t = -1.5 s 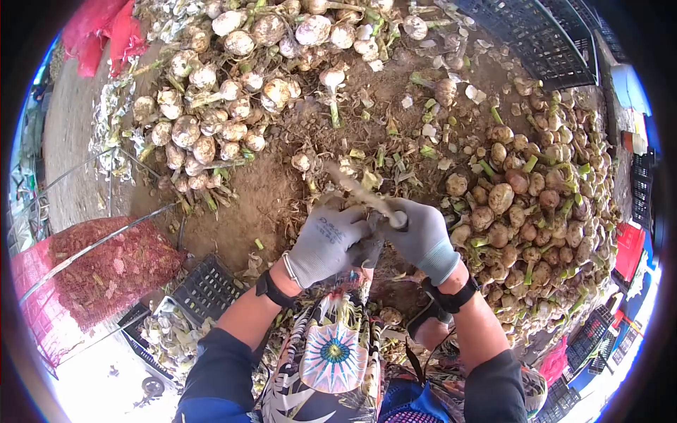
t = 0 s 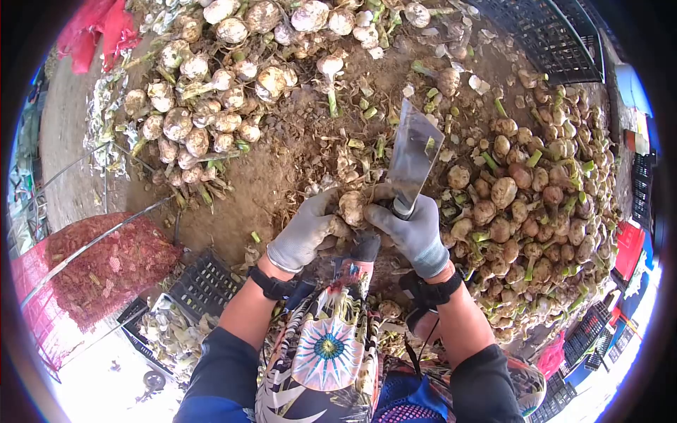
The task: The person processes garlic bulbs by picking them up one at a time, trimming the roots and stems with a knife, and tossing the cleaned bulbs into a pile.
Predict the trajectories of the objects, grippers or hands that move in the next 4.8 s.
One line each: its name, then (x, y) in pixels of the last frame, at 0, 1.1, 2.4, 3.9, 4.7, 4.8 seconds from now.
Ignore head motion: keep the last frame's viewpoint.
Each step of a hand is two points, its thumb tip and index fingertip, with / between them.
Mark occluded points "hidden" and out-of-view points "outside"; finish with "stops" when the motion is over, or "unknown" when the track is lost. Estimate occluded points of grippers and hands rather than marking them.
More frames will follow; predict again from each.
cleaver knife: (413, 159) (390, 156) (382, 185) (360, 173) (381, 162) (409, 172)
garlic bulb: (352, 206) (331, 181) (336, 182) hidden hidden hidden
garlic bulb: (330, 67) (330, 67) (330, 67) (371, 153) (359, 165) (364, 147)
left hand: (348, 228)/(359, 190) (344, 203)/(344, 176) (350, 218)/(357, 209) (369, 193)/(357, 140) (359, 199)/(366, 193) (392, 201)/(407, 190)
right hand: (372, 210)/(368, 196) (391, 198)/(398, 179) (397, 210)/(402, 197) (401, 191)/(401, 167) (409, 196)/(411, 188) (411, 202)/(411, 198)

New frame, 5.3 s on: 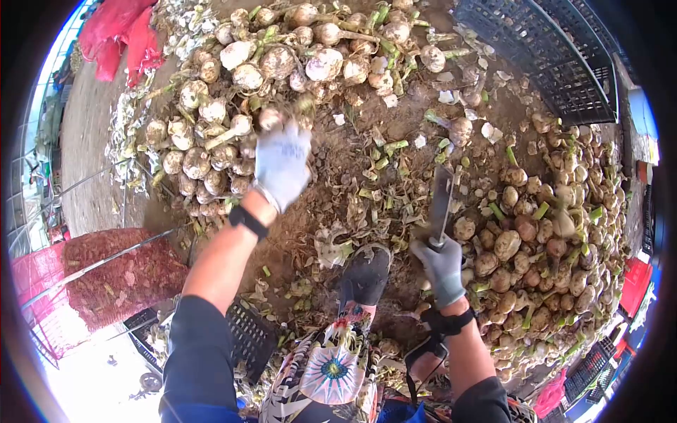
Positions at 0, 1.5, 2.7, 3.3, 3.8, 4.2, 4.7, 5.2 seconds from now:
cleaver knife: (440, 203) (369, 257) hidden (431, 191) (351, 256) (404, 226) (417, 236) (450, 204)
garlic bulb: hidden (323, 176) (323, 176) (363, 229) (353, 234) (360, 278) (333, 224) hidden
left hand: (300, 165)/(304, 136) (355, 266)/(363, 245) (415, 248)/(426, 205) (379, 253)/(368, 216) (351, 267)/(343, 214) (368, 303)/(373, 254) (350, 255)/(360, 243) (340, 186)/(358, 164)
right hand: (414, 242)/(415, 236) (394, 269)/(394, 250) (414, 257)/(414, 253) (386, 227)/(382, 216) (389, 268)/(391, 250) (413, 258)/(414, 245) (411, 257)/(414, 252) (417, 241)/(418, 231)

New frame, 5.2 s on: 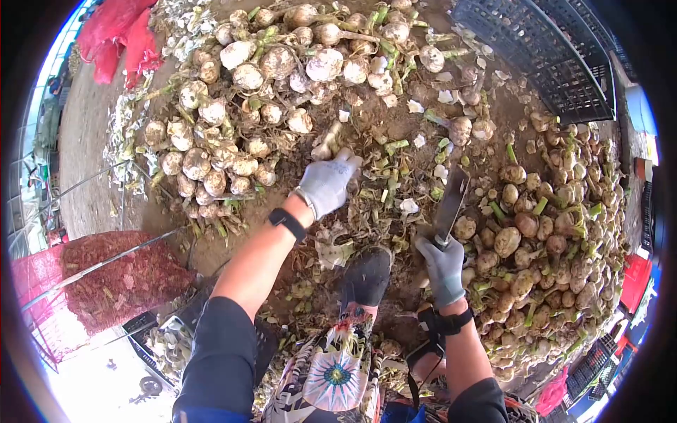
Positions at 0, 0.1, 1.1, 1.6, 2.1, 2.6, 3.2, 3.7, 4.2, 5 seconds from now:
cleaver knife: (451, 203) (452, 200) (365, 254) (377, 220) (405, 193) (436, 164) (356, 247) (420, 227) (407, 215) (431, 208)
garlic bulb: (348, 161) (362, 187) (371, 232) (357, 233) hidden hidden hidden hidden hidden hidden
garlic bulb: (322, 151) (322, 151) (322, 151) (322, 151) (322, 151) (384, 206) (373, 224) (373, 237) hidden hidden
left hand: (341, 187)/(358, 164) (354, 201)/(364, 172) (370, 268)/(370, 221) (366, 271)/(374, 261) (431, 213)/(420, 173) (376, 220)/(382, 195) (381, 253)/(376, 211) (378, 260)/(377, 236) (416, 262)/(448, 237) (315, 148)/(309, 120)
right hand: (419, 240)/(420, 230) (414, 234)/(415, 223) (399, 261)/(402, 252) (395, 254)/(396, 238) (416, 240)/(415, 236) (402, 204)/(399, 196) (403, 255)/(404, 244) (415, 246)/(418, 235) (407, 262)/(411, 255) (409, 246)/(412, 240)

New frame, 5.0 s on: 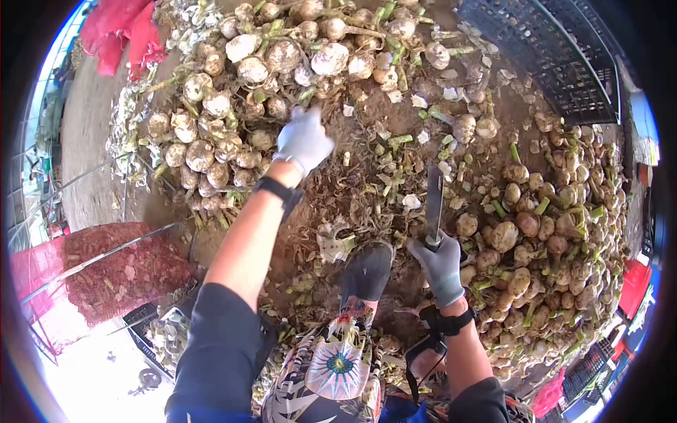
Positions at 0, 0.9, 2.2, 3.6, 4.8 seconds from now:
cleaver knife: (434, 204) (374, 220) (424, 209) (444, 182) (353, 238)
garlic bulb: hidden (382, 207) (384, 234) hidden hidden
garlic bulb: (277, 107) (277, 107) (277, 107) (370, 185) (372, 216)
left hand: (319, 142)/(313, 113) (372, 240)/(380, 209) (386, 251)/(387, 217) (366, 193)/(363, 167) (358, 238)/(348, 202)
right hand: (410, 241)/(414, 236) (405, 241)/(409, 228) (433, 240)/(436, 228) (403, 216)/(406, 203) (393, 262)/(397, 244)

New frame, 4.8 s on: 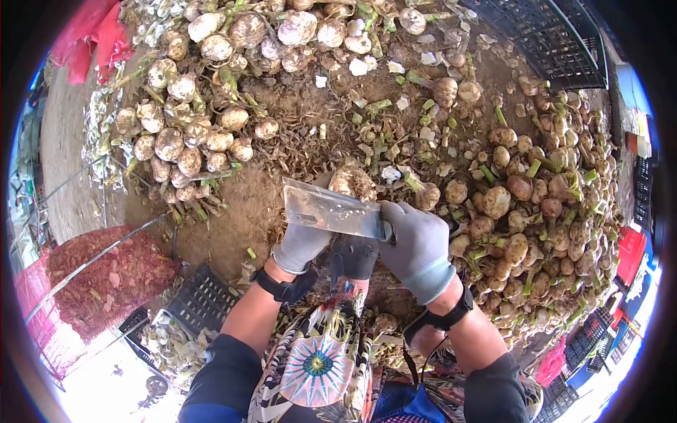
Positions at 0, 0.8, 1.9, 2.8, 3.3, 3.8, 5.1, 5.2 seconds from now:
cleaver knife: (335, 213) (335, 231) (367, 221) (413, 152) (326, 225) (397, 205) (407, 171) (410, 171)
garlic bulb: (352, 184) (329, 212) (273, 324) hidden hidden hidden hidden hidden
garlic bulb: (267, 129) (267, 129) (267, 129) (342, 186) (340, 201) (333, 237) hidden hidden
garlic bulb: (241, 149) (241, 149) (241, 149) (241, 149) (241, 149) (241, 149) (344, 198) (342, 207)
left hand: (340, 212)/(327, 176) (331, 241)/(334, 221) (308, 269)/(300, 259) (351, 215)/(345, 166) (339, 237)/(328, 187) (350, 265)/(345, 220) (354, 212)/(334, 180) (350, 224)/(332, 187)
right hand: (381, 235)/(384, 215) (361, 239)/(363, 221) (388, 264)/(394, 251) (363, 193)/(362, 181) (373, 239)/(368, 220) (393, 233)/(395, 225) (361, 211)/(361, 198) (361, 208)/(357, 198)

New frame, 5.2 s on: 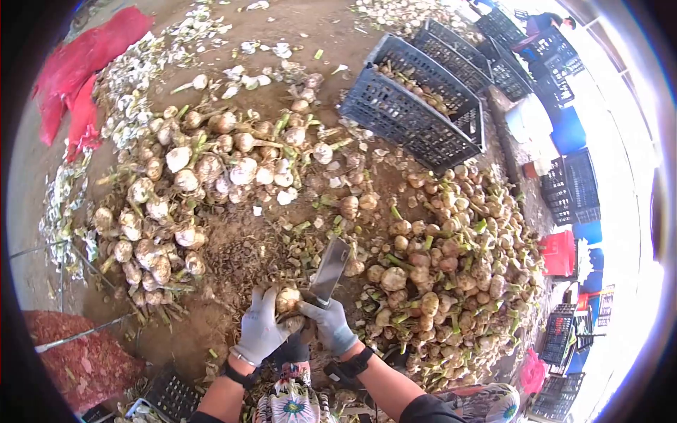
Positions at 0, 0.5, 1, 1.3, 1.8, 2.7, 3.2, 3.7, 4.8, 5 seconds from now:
cleaver knife: (329, 271) (325, 253) (264, 319) (270, 319) (281, 299) (354, 241) (557, 252) (540, 248) (537, 240) (538, 241)
garlic bulb: (288, 301) (276, 299) (275, 301) (272, 302) (269, 315) hidden hidden hidden hidden hidden
garlic bulb: (353, 265) (353, 265) (353, 265) (353, 265) (353, 265) (343, 267) (494, 236) hidden hidden hidden
garlic bulb: (349, 206) (349, 206) (349, 206) (349, 206) (349, 206) (349, 206) (349, 206) (361, 207) (405, 197) (405, 197)
garlic bulb: (368, 201) (368, 201) (368, 201) (368, 201) (368, 201) (368, 201) (368, 201) (368, 201) (351, 191) (342, 202)
left hand: (295, 312)/(279, 289) (293, 313)/(279, 288) (280, 322)/(265, 290) (285, 327)/(269, 293) (280, 335)/(282, 330) (339, 262)/(336, 257) (472, 243)/(465, 226) (372, 218)/(363, 198) (344, 181)/(349, 181) (340, 185)/(339, 184)
right hand: (300, 301)/(296, 295) (299, 292)/(301, 285) (300, 329)/(295, 310) (304, 319)/(301, 308) (312, 315)/(315, 302) (353, 269)/(356, 260) (518, 244)/(520, 241) (516, 247)/(517, 242) (510, 245)/(510, 239) (511, 244)/(512, 239)

